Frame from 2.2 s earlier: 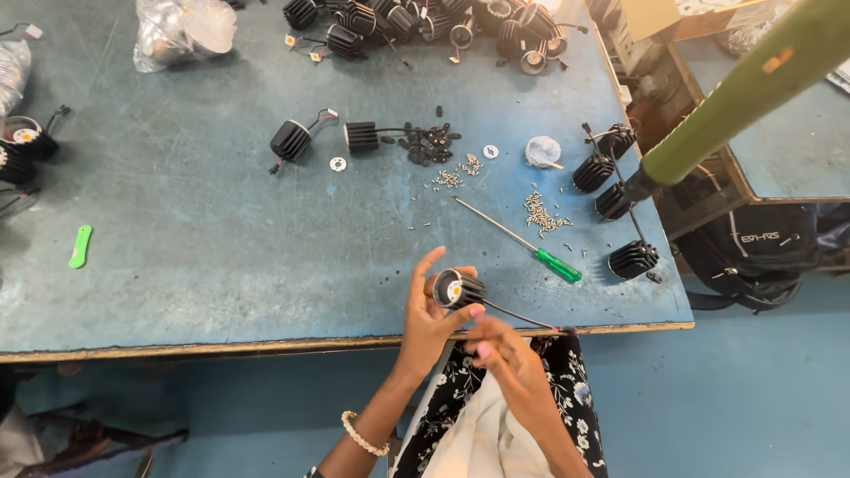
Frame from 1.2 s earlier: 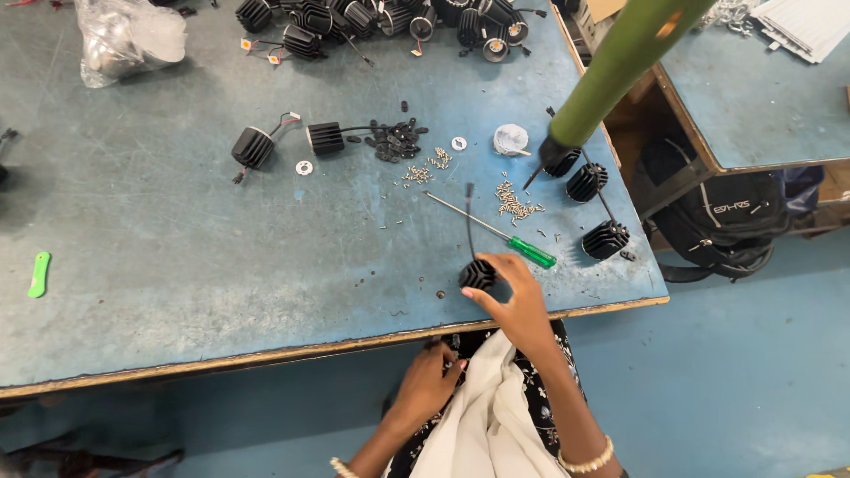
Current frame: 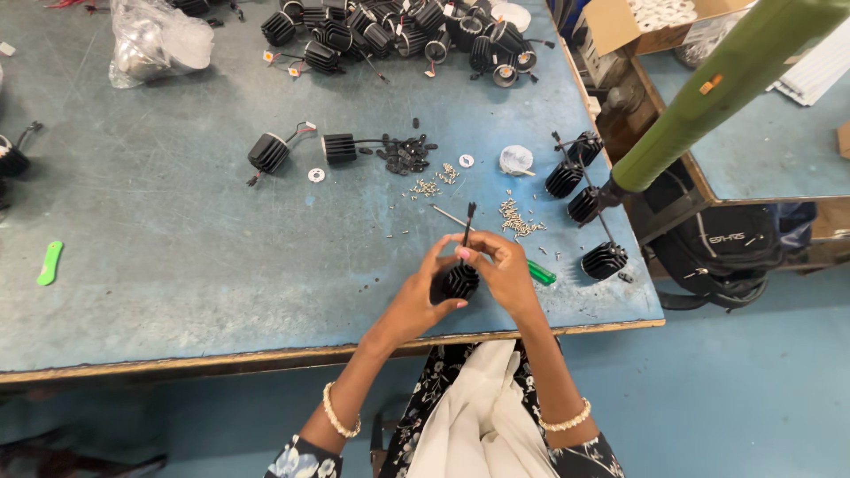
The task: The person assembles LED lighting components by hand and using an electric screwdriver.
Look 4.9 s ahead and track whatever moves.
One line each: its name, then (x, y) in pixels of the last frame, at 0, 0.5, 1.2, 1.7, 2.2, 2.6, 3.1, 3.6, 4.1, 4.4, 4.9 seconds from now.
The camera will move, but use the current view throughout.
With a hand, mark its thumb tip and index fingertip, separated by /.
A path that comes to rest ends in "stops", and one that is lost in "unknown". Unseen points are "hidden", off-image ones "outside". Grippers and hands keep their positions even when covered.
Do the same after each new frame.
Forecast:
small black cable clamp: hidden hidden hidden hidden hidden (409, 169) (473, 286) (467, 285) stops
left hand: (469, 305)/(448, 233) (472, 304)/(449, 266) (458, 302)/(464, 275) (459, 301)/(460, 282) (460, 307)/(463, 284) (462, 302)/(464, 285) (462, 307)/(465, 298) (462, 304)/(462, 298) (457, 309)/(463, 297) (456, 301)/(458, 284) (460, 293)/(462, 289)
right hand: (461, 252)/(457, 242) (482, 294)/(472, 280) (469, 313)/(462, 302) (465, 293)/(454, 284) (401, 172)/(404, 166) (408, 172)/(413, 169) (480, 293)/(482, 281) (476, 290)/(474, 279) (476, 300)/(468, 289) (477, 304)/(469, 289) (481, 307)/(472, 292)

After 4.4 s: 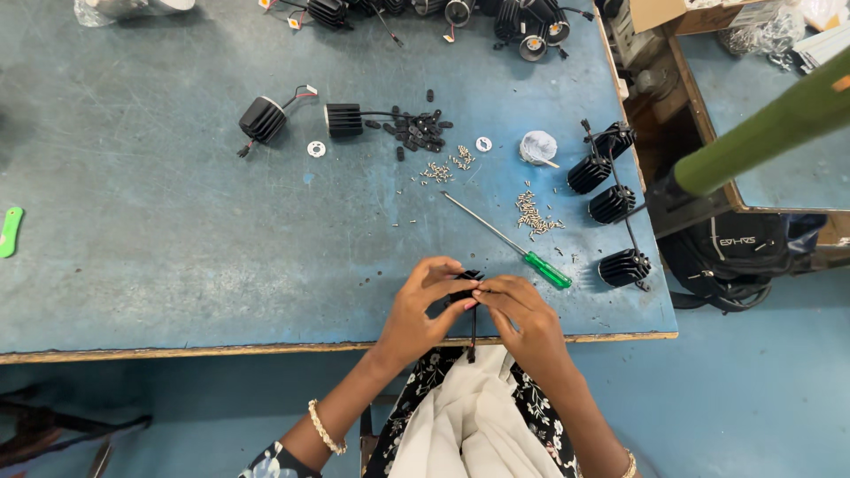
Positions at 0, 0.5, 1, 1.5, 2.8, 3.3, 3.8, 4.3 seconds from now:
green electric screwdriver: (770, 133) (770, 133) (770, 133) (770, 133) (770, 133) (750, 118) (768, 164) (768, 144)
small silver screw: hidden hidden hidden hidden (540, 220) (524, 244) (541, 256) (555, 261)
right hand: (489, 308)/(481, 292) (493, 311)/(484, 295) (530, 207)/(529, 199) (470, 170)/(474, 165) (544, 220)/(544, 216) (524, 246)/(525, 241) (541, 259)/(542, 250) (556, 266)/(558, 260)

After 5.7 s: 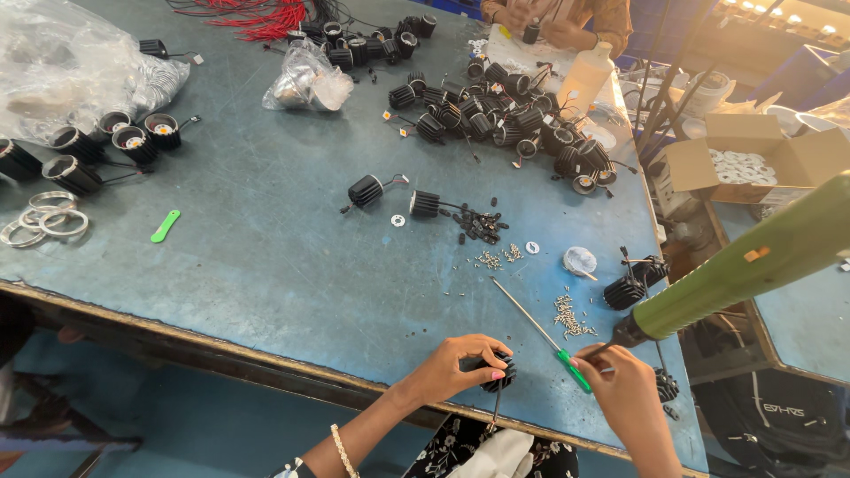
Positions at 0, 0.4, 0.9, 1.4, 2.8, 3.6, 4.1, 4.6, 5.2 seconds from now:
green electric screwdriver: (746, 268) (757, 266) (744, 268) (758, 265) (767, 269) (752, 274) (765, 263) (726, 345) (703, 331)
small silver screw: (574, 358) (582, 360) (573, 366) (582, 366) (598, 368) (592, 361) (597, 342) (529, 367) (513, 352)
right hand: (572, 361)/(578, 356) (586, 364)/(584, 356) (574, 371)/(581, 370) (583, 371)/(584, 362) (597, 371)/(608, 368) (593, 368)/(598, 365) (748, 302)/(737, 243) (732, 375)/(648, 324) (696, 344)/(629, 308)

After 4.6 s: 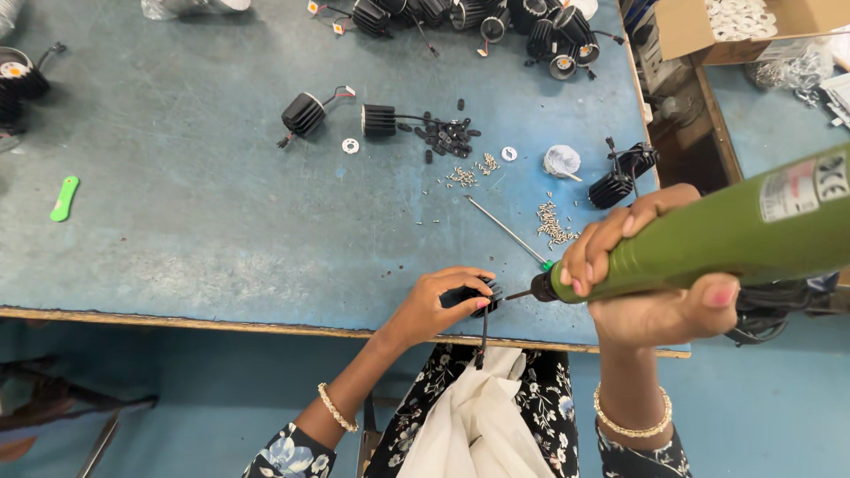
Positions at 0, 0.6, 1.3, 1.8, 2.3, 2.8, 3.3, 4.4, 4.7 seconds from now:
green electric screwdriver: (717, 239) (682, 220) (673, 226) (662, 216) (634, 213) (729, 207) (747, 204) (728, 247) (753, 249)
small silver screw: (505, 299) (486, 285) hidden hidden hidden hidden hidden hidden hidden
small silver screw: hidden hidden hidden hidden hidden hidden hidden (469, 181) (484, 237)
left hand: (483, 303)/(486, 293) (484, 300)/(485, 289) (481, 305)/(484, 295) (484, 316)/(484, 295) (480, 311)/(485, 294) (480, 314)/(483, 295) (472, 306)/(477, 278) (468, 179)/(460, 178) (480, 241)/(477, 240)
right hand: (743, 289)/(637, 232) (704, 260)/(616, 215) (653, 271)/(589, 226) (648, 257)/(585, 221) (632, 253)/(576, 215) (768, 267)/(645, 207) (776, 252)/(670, 214) (733, 285)/(662, 243) (771, 282)/(679, 238)

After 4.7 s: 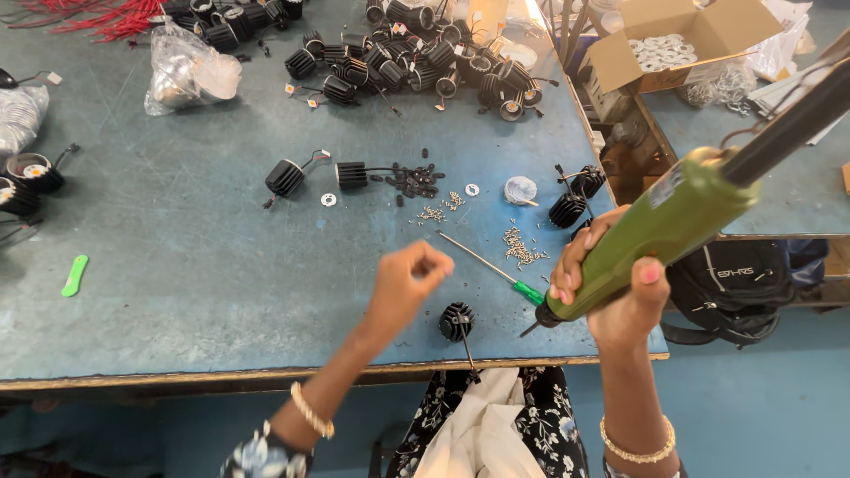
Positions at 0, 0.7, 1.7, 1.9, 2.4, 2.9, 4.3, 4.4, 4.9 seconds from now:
green electric screwdriver: (644, 239) (658, 241) (660, 251) (661, 248) (674, 265) (680, 267) (755, 277) (749, 276) (693, 241)
small silver screw: (449, 264) (471, 337) (471, 353) (469, 354) (470, 354) (470, 358) hidden hidden hidden
left hand: (445, 268)/(443, 268) (472, 344)/(465, 316) (474, 360)/(466, 332) (469, 358)/(463, 331) (471, 358)/(464, 328) (471, 360)/(467, 331) (476, 347)/(454, 275) (479, 346)/(453, 271) (474, 344)/(466, 307)
right hand: (652, 264)/(595, 239) (685, 292)/(576, 246) (698, 293)/(587, 256) (700, 296)/(588, 257) (721, 326)/(597, 276) (725, 326)/(601, 274) (839, 330)/(684, 296) (835, 326)/(682, 296) (729, 282)/(625, 263)

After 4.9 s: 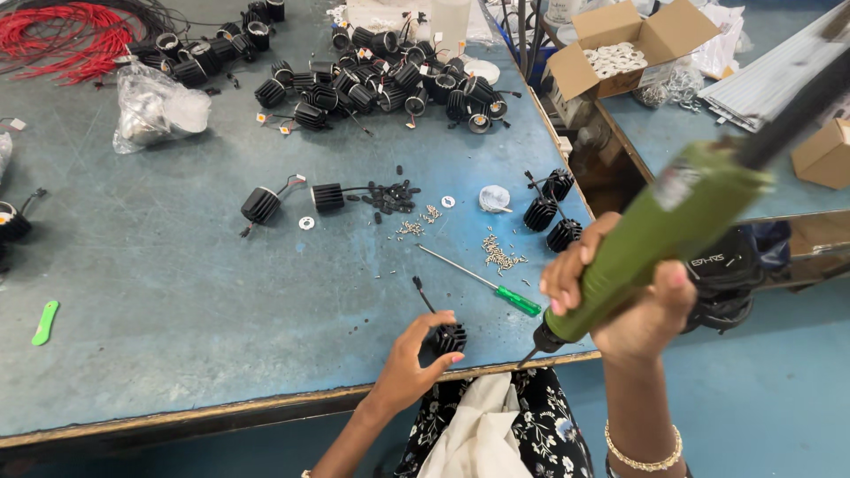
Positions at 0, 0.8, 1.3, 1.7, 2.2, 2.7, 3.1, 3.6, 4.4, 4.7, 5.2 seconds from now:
green electric screwdriver: (651, 239) (621, 251) (621, 262) (615, 264) (620, 268) (627, 273) (630, 294) (604, 301) (610, 324) (605, 322) (594, 318)
left hand: (461, 356)/(450, 320) (456, 353)/(445, 325) (457, 353)/(449, 326) (454, 334)/(445, 320) (456, 349)/(458, 330) (452, 338)/(452, 323) (451, 340)/(450, 325) (453, 339)/(455, 326) (460, 344)/(455, 324) (462, 350)/(454, 326) (462, 350)/(454, 328)
right hand: (685, 277)/(593, 265) (650, 288)/(571, 269) (640, 292)/(570, 273) (635, 297)/(566, 277) (639, 306)/(567, 285) (649, 318)/(571, 291) (681, 328)/(586, 299) (621, 312)/(605, 279) (614, 335)/(643, 343) (638, 313)/(635, 335) (628, 302)/(616, 311)

